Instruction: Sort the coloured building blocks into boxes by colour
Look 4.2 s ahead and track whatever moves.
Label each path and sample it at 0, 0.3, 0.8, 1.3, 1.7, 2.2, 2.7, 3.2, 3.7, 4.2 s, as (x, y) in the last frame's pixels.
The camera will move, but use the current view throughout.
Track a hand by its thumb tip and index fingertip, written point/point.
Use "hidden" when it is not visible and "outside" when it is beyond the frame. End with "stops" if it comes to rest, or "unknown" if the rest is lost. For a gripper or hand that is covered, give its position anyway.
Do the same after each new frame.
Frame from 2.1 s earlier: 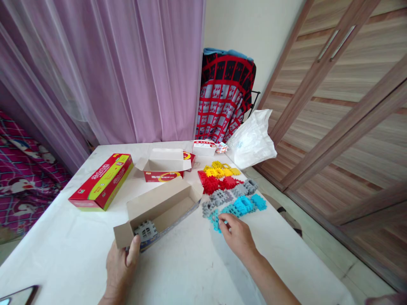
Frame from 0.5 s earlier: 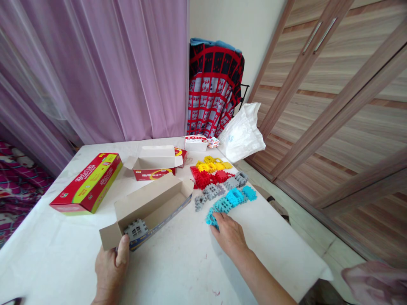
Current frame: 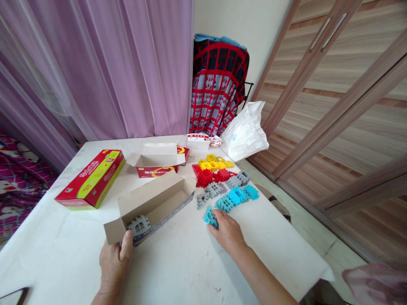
grey triangular block: (202, 200) (202, 200) (202, 200) (202, 200) (202, 200) (199, 203) (205, 195) (160, 207) (158, 216) (158, 215)
right hand: (213, 224)/(212, 218) (214, 221)/(212, 218) (215, 222)/(213, 220) (220, 204)/(217, 202) (207, 198)/(198, 198) (205, 202)/(196, 200) (211, 199)/(202, 194) (168, 210)/(163, 203) (166, 219)/(160, 213) (162, 219)/(156, 210)

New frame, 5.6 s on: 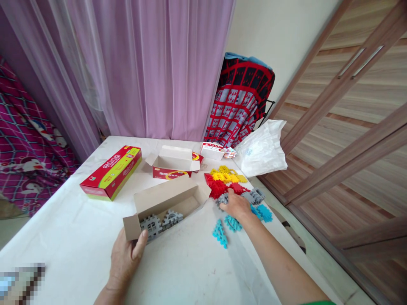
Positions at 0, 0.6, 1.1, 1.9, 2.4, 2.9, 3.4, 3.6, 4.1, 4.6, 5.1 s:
grey square block: (223, 200) (192, 193) (186, 205) (188, 208) (185, 208) (184, 209) hidden hidden hidden (191, 205) (191, 205)
left hand: (142, 230)/(139, 231) (145, 230)/(143, 225) (146, 231)/(144, 218) (147, 231)/(144, 219) (147, 231)/(143, 218) (147, 231)/(143, 219) (147, 232)/(143, 220) (147, 232)/(144, 219) (147, 232)/(143, 219) (146, 230)/(144, 225) (145, 231)/(143, 229)
right hand: (223, 204)/(227, 194) (189, 201)/(193, 189) (185, 213)/(190, 204) (197, 191)/(197, 193) (187, 212)/(191, 204) (184, 214)/(183, 207) (175, 223)/(168, 221) (178, 223)/(169, 221) (177, 225)/(170, 219) (232, 189)/(229, 192) (220, 208)/(222, 204)

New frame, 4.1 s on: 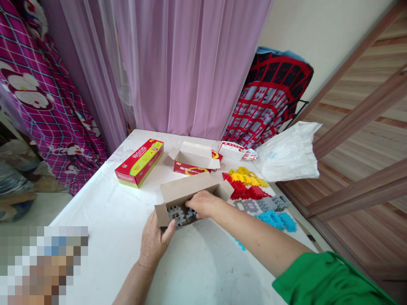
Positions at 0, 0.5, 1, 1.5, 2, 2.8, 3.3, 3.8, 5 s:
long open cardboard box: (189, 200) (190, 201) (191, 201) (190, 201) (190, 202) (190, 202) (189, 201) (191, 202) (198, 200)
grey square block: (245, 205) (245, 205) (239, 204) (242, 203) (211, 200) (219, 199) stops
grey square block: (280, 202) (280, 202) (280, 202) (280, 202) (280, 202) (280, 202) (275, 201) (276, 201) (203, 203)
left hand: (171, 220)/(167, 208) (170, 218)/(168, 213) (169, 218)/(166, 216) (170, 218)/(168, 215) (171, 219)/(168, 212) (171, 218)/(166, 219) (170, 217)/(163, 223) (170, 218)/(165, 222) (184, 219)/(177, 208)
right hand: (198, 218)/(190, 211) (256, 190)/(252, 193) (239, 208)/(241, 204) (244, 209)/(240, 204) (215, 199)/(211, 193) (280, 188)/(277, 183) (278, 210)/(273, 190) (280, 207)/(274, 195) (207, 215)/(202, 196)

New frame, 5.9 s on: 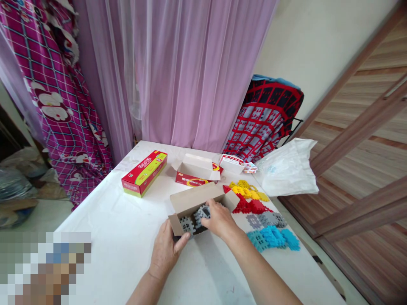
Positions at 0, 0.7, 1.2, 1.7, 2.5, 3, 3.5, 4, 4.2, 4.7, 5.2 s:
grey square block: (203, 214) (190, 222) stops
grey square block: (274, 219) (274, 219) (274, 219) (269, 214) (269, 210) (224, 202) (217, 208) (204, 212) stops
right hand: (205, 218)/(207, 206) (194, 219)/(197, 212) (281, 203)/(278, 203) (266, 218)/(270, 211) (265, 214)/(269, 206) (224, 208)/(225, 199) (216, 212)/(222, 202) (206, 215)/(211, 204) (200, 217)/(207, 205) (279, 207)/(280, 201) unknown

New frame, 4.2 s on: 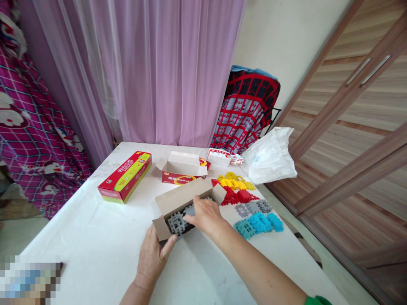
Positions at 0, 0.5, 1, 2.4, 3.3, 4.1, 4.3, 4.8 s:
grey square block: (263, 207) (263, 207) hidden (206, 203) (192, 210) stops
left hand: (171, 233)/(165, 221) (171, 233)/(164, 227) (168, 235)/(163, 230) (170, 234)/(164, 222) stops
right hand: (187, 216)/(195, 203) (263, 194)/(264, 189) unknown

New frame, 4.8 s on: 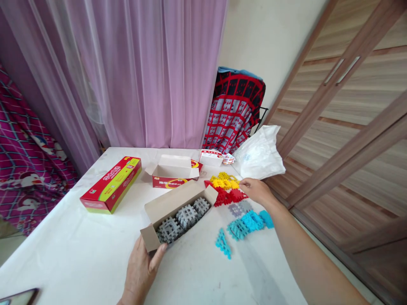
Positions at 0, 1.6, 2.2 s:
grey square block: (244, 207) (243, 206) (222, 198)
right hand: (241, 187)/(238, 188) (243, 207)/(245, 204) (221, 204)/(217, 192)

